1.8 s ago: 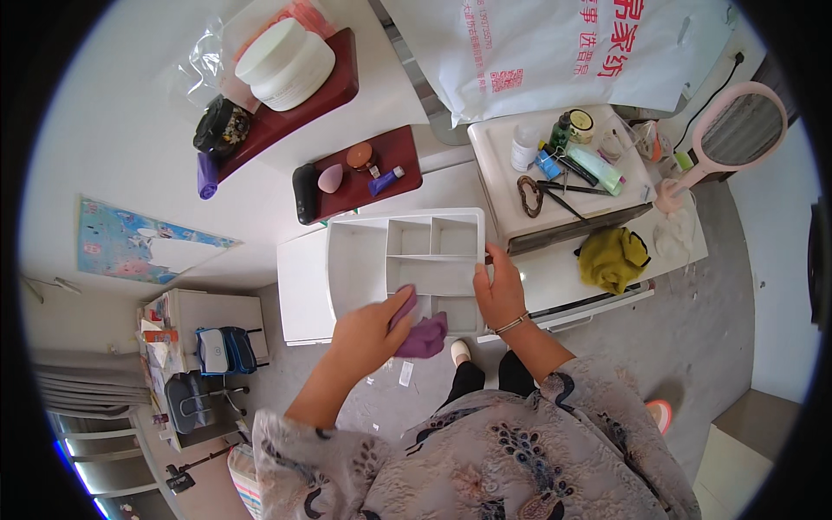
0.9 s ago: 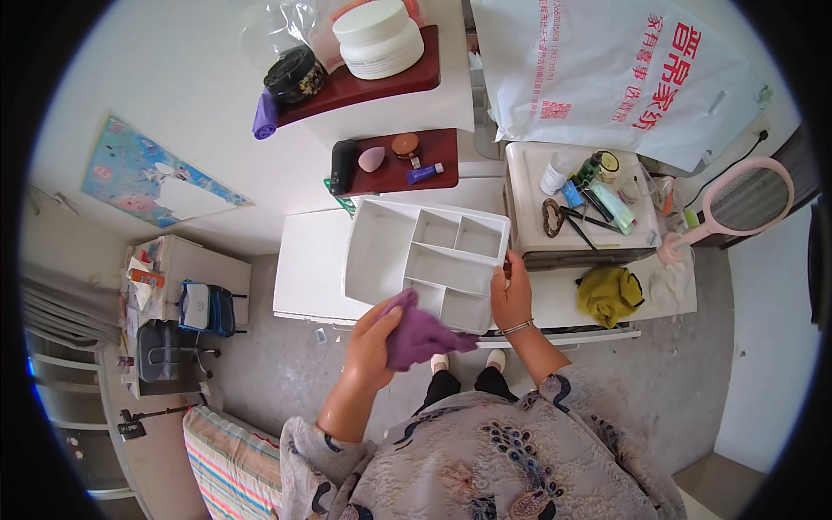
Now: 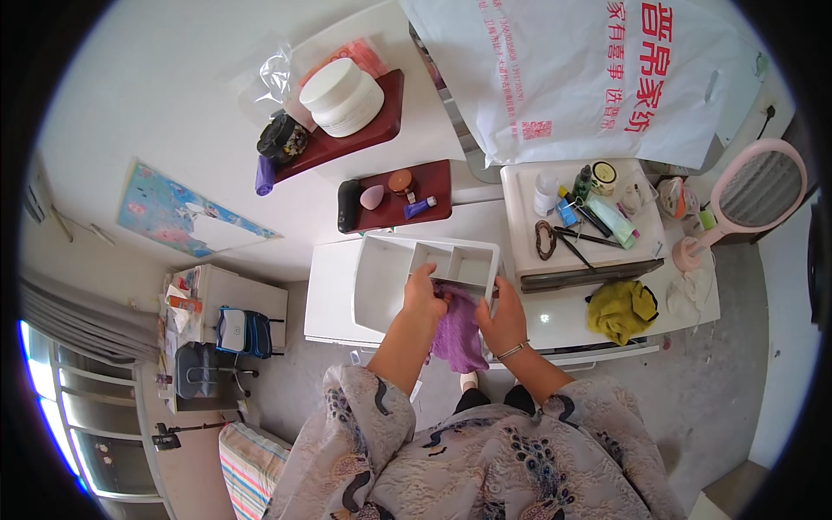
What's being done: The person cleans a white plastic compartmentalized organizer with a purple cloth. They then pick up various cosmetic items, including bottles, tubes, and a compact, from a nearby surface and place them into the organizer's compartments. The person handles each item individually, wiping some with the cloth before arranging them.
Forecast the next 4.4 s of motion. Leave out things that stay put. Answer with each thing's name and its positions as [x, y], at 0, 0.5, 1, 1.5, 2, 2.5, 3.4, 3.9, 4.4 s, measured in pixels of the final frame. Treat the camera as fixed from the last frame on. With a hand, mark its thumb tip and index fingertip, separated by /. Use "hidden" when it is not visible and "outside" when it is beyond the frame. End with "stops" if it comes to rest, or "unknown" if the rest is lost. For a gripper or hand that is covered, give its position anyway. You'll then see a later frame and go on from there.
white compartment organizer: [424, 279] [427, 296] [433, 293] [433, 293] [433, 293] [433, 293] [321, 314] [319, 298] [322, 297]
purple cloth: [459, 331] [400, 365] [370, 395] [380, 410] [418, 427] [515, 360] [393, 362] [370, 323] [380, 324]
left hand: [430, 264]/[434, 265] [344, 346]/[361, 331] [334, 399]/[338, 393] [312, 418]/[335, 412] [349, 430]/[356, 425] [312, 335]/[329, 324] [257, 328]/[266, 323] [276, 308]/[284, 305] [288, 331]/[295, 332]
right hand: [484, 302]/[495, 278] [477, 304]/[490, 281] [471, 353]/[481, 336] [403, 411]/[404, 406] [383, 434]/[381, 430] [478, 375]/[483, 365] [326, 324]/[331, 322] [321, 292]/[333, 295] [334, 302]/[347, 297]

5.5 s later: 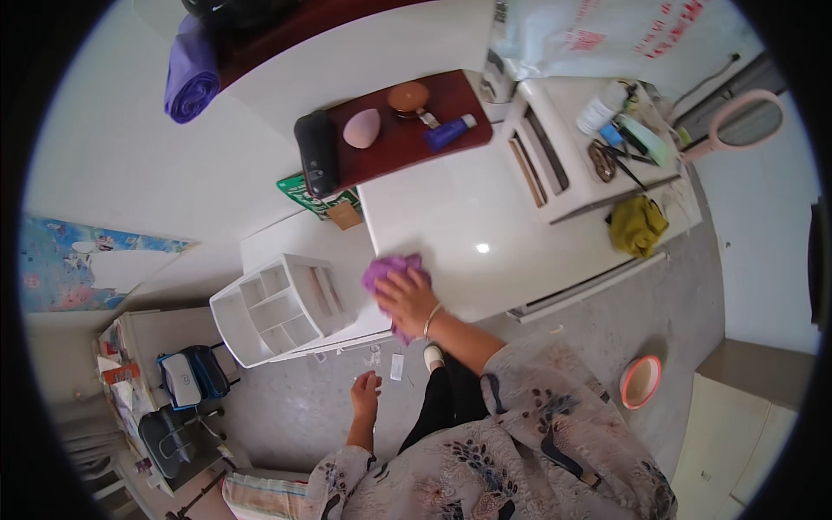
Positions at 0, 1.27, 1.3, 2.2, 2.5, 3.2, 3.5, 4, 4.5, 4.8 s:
purple cloth: [393, 279] [601, 266] stops
beige drawer box with tray top: [588, 146] [588, 146] [594, 146] [598, 147] [603, 143] [595, 198] [574, 218] [485, 266] [482, 251] [480, 264]
left hand: [372, 374]/[375, 372] [629, 154]/[606, 155] [631, 146]/[612, 147] [604, 146]/[598, 155] [614, 142]/[608, 147] [594, 248]/[594, 235] [569, 295]/[576, 271] [403, 372]/[431, 343] [377, 348]/[406, 327] [322, 387]/[335, 363]
right hand: [397, 312]/[384, 290] [719, 159]/[706, 157] [715, 149]/[701, 149] [705, 126]/[681, 132] [702, 125]/[679, 125] [708, 159]/[686, 160] [705, 175]/[680, 182] [650, 250]/[617, 259] [616, 247]/[585, 256] [662, 342]/[639, 327]

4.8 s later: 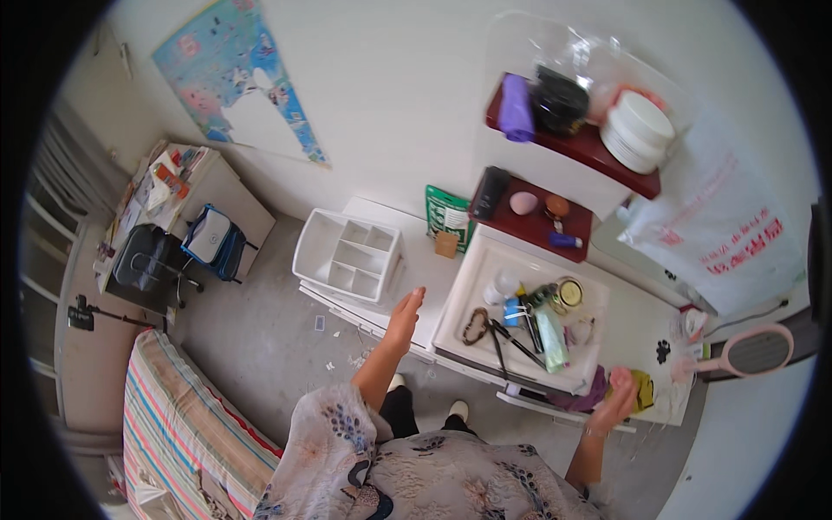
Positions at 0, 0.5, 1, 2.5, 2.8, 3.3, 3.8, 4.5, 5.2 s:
white compartment organizer: [347, 256] [347, 256] [349, 255] [713, 375] [690, 307] [695, 310] [673, 313] [662, 302] [673, 300]
left hand: [411, 288]/[418, 287] [269, 247]/[277, 253] [280, 237]/[292, 239] [663, 376]/[669, 353] [604, 230]/[632, 265] [696, 326]/[699, 324] [675, 334]/[678, 329] [669, 308]/[663, 305] [691, 316]/[669, 312]
right hand: [622, 379]/[611, 368] [362, 273]/[361, 282] [354, 241]/[348, 242] unknown

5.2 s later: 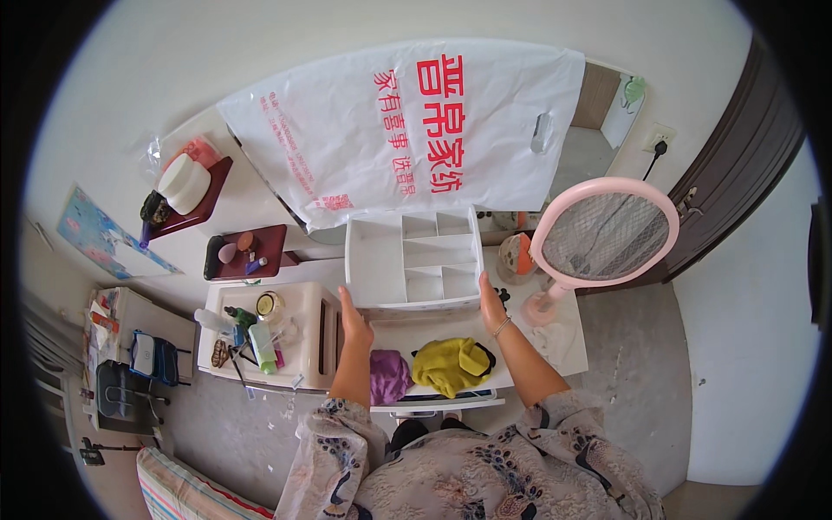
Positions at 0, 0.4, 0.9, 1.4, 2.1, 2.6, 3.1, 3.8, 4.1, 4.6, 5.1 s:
small clear plastic box: hidden hidden hidden [290, 338] [290, 338] [298, 330] [377, 297] [378, 257] [367, 264] [372, 280] [372, 280]
white bottle with clear cap: [213, 321] [213, 321] [213, 321] [213, 321] [213, 321] [213, 321] [213, 321] [213, 321] [213, 321] [211, 329] [237, 369]
left hand: [340, 288]/[348, 290] [333, 290]/[345, 290] [329, 297]/[341, 295] [240, 375]/[253, 349] [158, 359]/[170, 349] [204, 359]/[208, 348] [302, 348]/[299, 330] [260, 385]/[255, 372] [193, 362]/[183, 354] [196, 337]/[185, 326] [218, 368]/[208, 346]
right hand: [484, 273]/[477, 274] [476, 277]/[468, 282] [480, 283]/[468, 282] [447, 347]/[451, 331] [237, 356]/[221, 310] [260, 347]/[244, 316] [352, 306]/[350, 270] [346, 269]/[342, 237] [341, 277]/[338, 246] [328, 310]/[328, 272] [335, 380]/[338, 366]

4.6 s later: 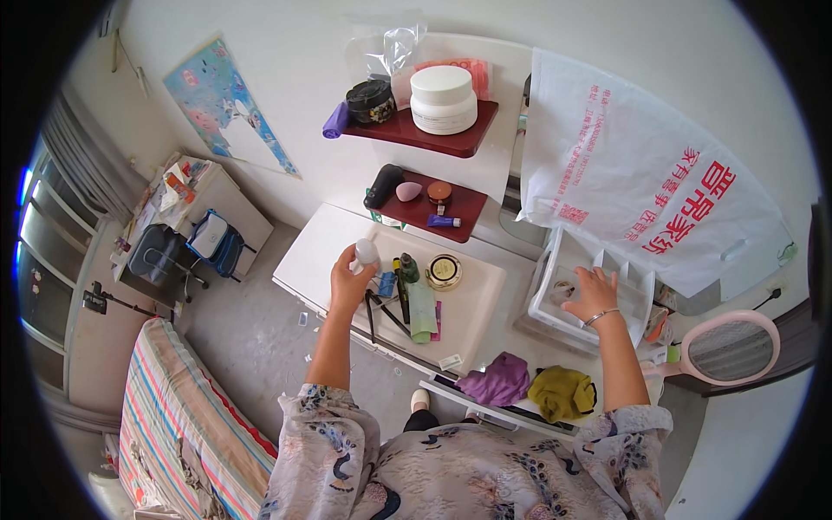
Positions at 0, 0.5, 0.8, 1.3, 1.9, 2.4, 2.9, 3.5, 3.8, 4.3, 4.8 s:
purple cloth: [498, 381] [492, 371] [483, 370] [494, 381] [547, 349] [548, 329] [531, 333] [540, 352] [549, 330] [563, 336] [528, 339]
white bottle with clear cap: [367, 255] [423, 322] [513, 384] [510, 419] [560, 401] [579, 370] [584, 381] [591, 397] [585, 366] [593, 385] [567, 401]
left hand: [377, 266]/[362, 245] [469, 333]/[453, 299] [537, 395]/[537, 368] [537, 436]/[546, 417] [587, 425]/[594, 403] [607, 389]/[606, 365] [604, 364]/[605, 345] [614, 392]/[616, 382] [605, 386]/[599, 370] [600, 407]/[599, 374] [586, 398]/[581, 374]
right hand: [568, 305]/[582, 271] [523, 369]/[526, 355] [512, 383]/[509, 371] [550, 433]/[557, 409] [626, 382]/[617, 366] [633, 340]/[623, 330] [617, 362]/[633, 329] [648, 383]/[637, 337] [639, 367]/[635, 324] [635, 374]/[629, 328] [607, 382]/[608, 345]

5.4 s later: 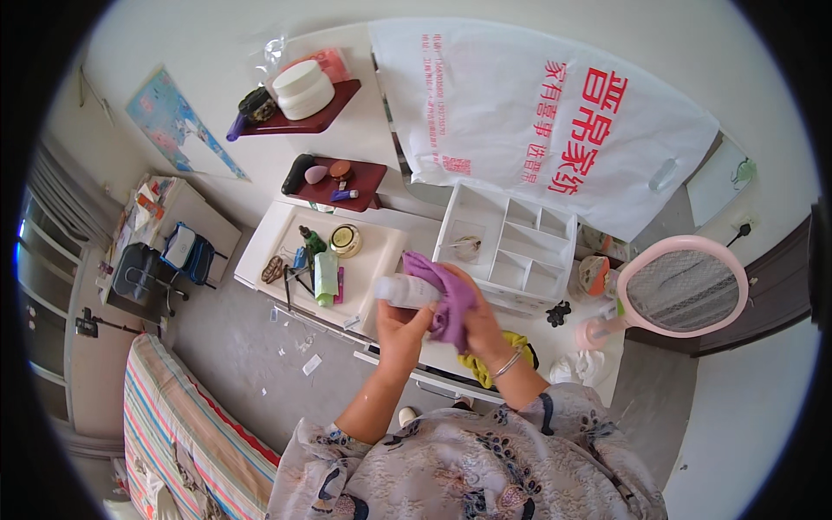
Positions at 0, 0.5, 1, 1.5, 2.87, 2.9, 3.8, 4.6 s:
purple cloth: [442, 295] [488, 294] [465, 315] [457, 309] [392, 292] [387, 280] [409, 241] [430, 241]
white bottle with clear cap: [408, 291] [451, 245] [490, 188] [494, 191] [487, 202] stops
dark green glass bottle: [312, 242] [312, 242] [312, 242] [312, 242] [309, 231] [313, 229] [422, 274] [434, 261]
left hand: [437, 307]/[411, 279] [483, 250]/[467, 228] [502, 192]/[493, 170] [489, 197]/[491, 178] [299, 236]/[288, 227] [302, 233]/[291, 224] [383, 262]/[410, 273] [412, 279]/[407, 267]
right hand: [453, 295]/[448, 264] [494, 294]/[491, 280] [472, 317]/[470, 300] [463, 309]/[462, 293] [397, 296]/[401, 268] [394, 289]/[400, 258] [418, 246]/[415, 213] [447, 243]/[436, 223]

